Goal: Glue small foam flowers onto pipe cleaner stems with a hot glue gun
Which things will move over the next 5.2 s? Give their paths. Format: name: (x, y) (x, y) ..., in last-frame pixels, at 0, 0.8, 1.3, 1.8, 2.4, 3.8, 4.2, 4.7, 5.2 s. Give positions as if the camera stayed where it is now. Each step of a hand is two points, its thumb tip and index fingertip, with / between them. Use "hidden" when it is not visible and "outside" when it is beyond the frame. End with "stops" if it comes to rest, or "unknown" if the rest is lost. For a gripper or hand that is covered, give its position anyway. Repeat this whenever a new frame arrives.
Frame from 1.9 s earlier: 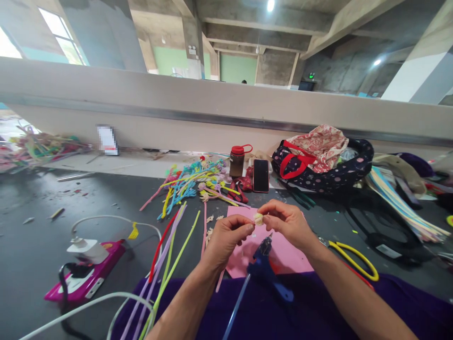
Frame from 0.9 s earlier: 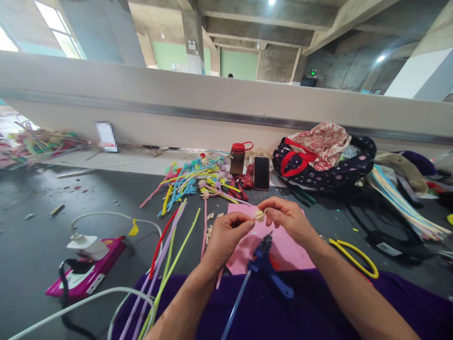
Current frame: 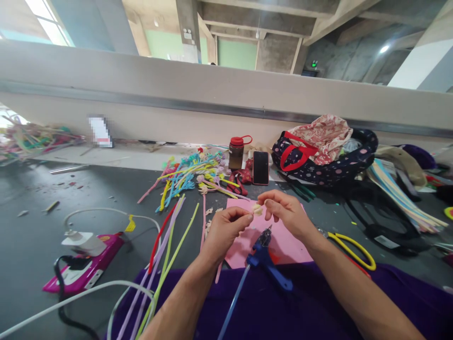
pink pipe cleaner with cream foam flower: (236, 241) (231, 248) (247, 240) (251, 251) (257, 251) (240, 252) (235, 254) (234, 245) (217, 243)
left hand: (253, 217)/(252, 221) (238, 208)/(242, 211) (246, 212)/(251, 212) (246, 209)/(254, 209) (247, 215)/(249, 215) (246, 221)/(249, 230) (244, 215)/(245, 222) (241, 212)/(241, 218) (231, 207)/(229, 212)
right hand: (264, 204)/(258, 202) (252, 221)/(249, 226) (248, 221)/(248, 227) (246, 221)/(244, 233) (246, 223)/(247, 236) (263, 216)/(262, 223) (260, 216)/(259, 224) (262, 210)/(254, 208) (259, 212)/(253, 212)

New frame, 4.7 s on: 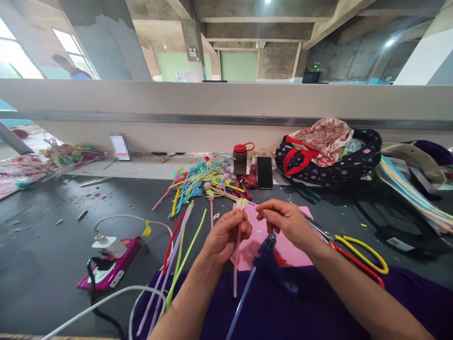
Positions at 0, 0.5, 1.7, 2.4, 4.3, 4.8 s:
pink pipe cleaner with cream foam flower: (238, 246) (223, 244) (206, 244) (212, 242) (217, 239) (226, 239)
left hand: (244, 215)/(244, 220) (234, 211)/(233, 216) (216, 200)/(216, 206) (223, 202)/(222, 209) (229, 203)/(228, 211) (238, 208)/(237, 212)
right hand: (263, 213)/(256, 211) (261, 214)/(256, 215) (233, 214)/(232, 216) (226, 217)/(225, 210) unknown

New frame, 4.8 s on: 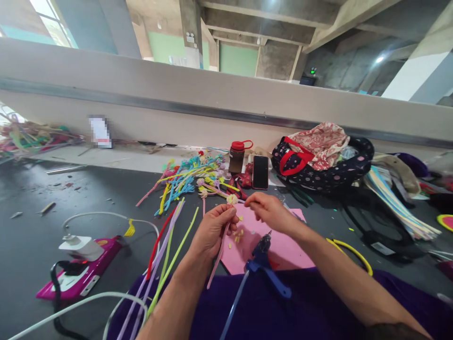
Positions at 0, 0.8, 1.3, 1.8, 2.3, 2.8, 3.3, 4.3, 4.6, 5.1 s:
pink pipe cleaner with cream foam flower: (222, 243) (231, 241) (237, 235) (235, 239) (236, 240) (231, 245) (233, 248) (238, 251) (237, 253) (239, 256)
left hand: (237, 209)/(234, 214) (235, 208)/(232, 211) (235, 209)/(231, 212) (236, 211)/(233, 215) (234, 210)/(233, 217) (235, 211)/(233, 221) (240, 216)/(234, 223) (238, 213)/(234, 220) stops
right hand: (252, 204)/(246, 207) (245, 202)/(241, 202) (242, 204)/(240, 202) (238, 208)/(236, 209) (238, 212)/(236, 212) (239, 214)/(240, 215) (242, 217)/(243, 218) (243, 209)/(242, 210) (241, 214)/(240, 214) (245, 216)/(242, 217)

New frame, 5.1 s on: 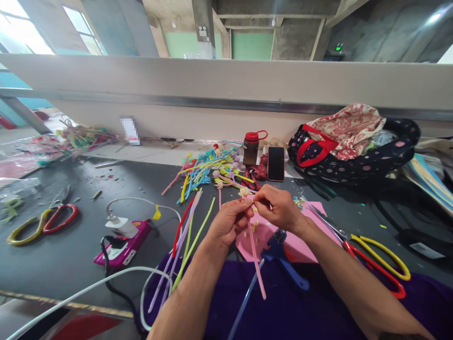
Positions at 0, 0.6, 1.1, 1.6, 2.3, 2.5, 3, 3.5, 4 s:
pink pipe cleaner with cream foam flower: (253, 243) (254, 240) (255, 229) (257, 234) (258, 229) (259, 228) (257, 228) (258, 233) (257, 234)
right hand: (259, 204)/(256, 205) (257, 203)/(254, 203) (257, 202)/(256, 204) (256, 201)/(254, 201) (257, 201)/(256, 203) (257, 201)/(256, 203) (315, 168)/(316, 171) (307, 179)/(304, 180) (254, 201)/(251, 202)

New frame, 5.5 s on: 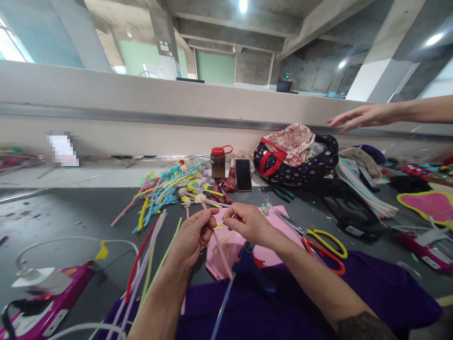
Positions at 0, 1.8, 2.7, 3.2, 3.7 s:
dark polka-dot bag with red handles: (296, 160) hidden (311, 163) (323, 172) (334, 181)

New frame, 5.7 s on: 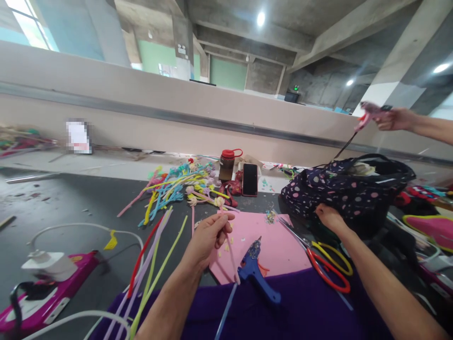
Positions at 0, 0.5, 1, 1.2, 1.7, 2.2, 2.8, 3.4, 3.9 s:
pink pipe cleaner with cream foam flower: (229, 243) (228, 243) (228, 242) (228, 242) (229, 246) (219, 256) (223, 257) (222, 256) (223, 253)
left hand: (229, 215)/(233, 219) (228, 215)/(232, 218) (227, 215)/(231, 218) (227, 215)/(232, 218) (229, 217)/(234, 220) (223, 218)/(232, 221) (228, 216)/(233, 224) (230, 219)/(227, 227) (231, 220)/(228, 228)
right hand: (315, 213)/(316, 209) (304, 203)/(306, 200) (299, 200)/(300, 196) (291, 199)/(291, 200) (265, 211)/(265, 216) (233, 204)/(232, 206) (237, 216)/(235, 219) (236, 218)/(232, 219) (232, 223)/(234, 223)

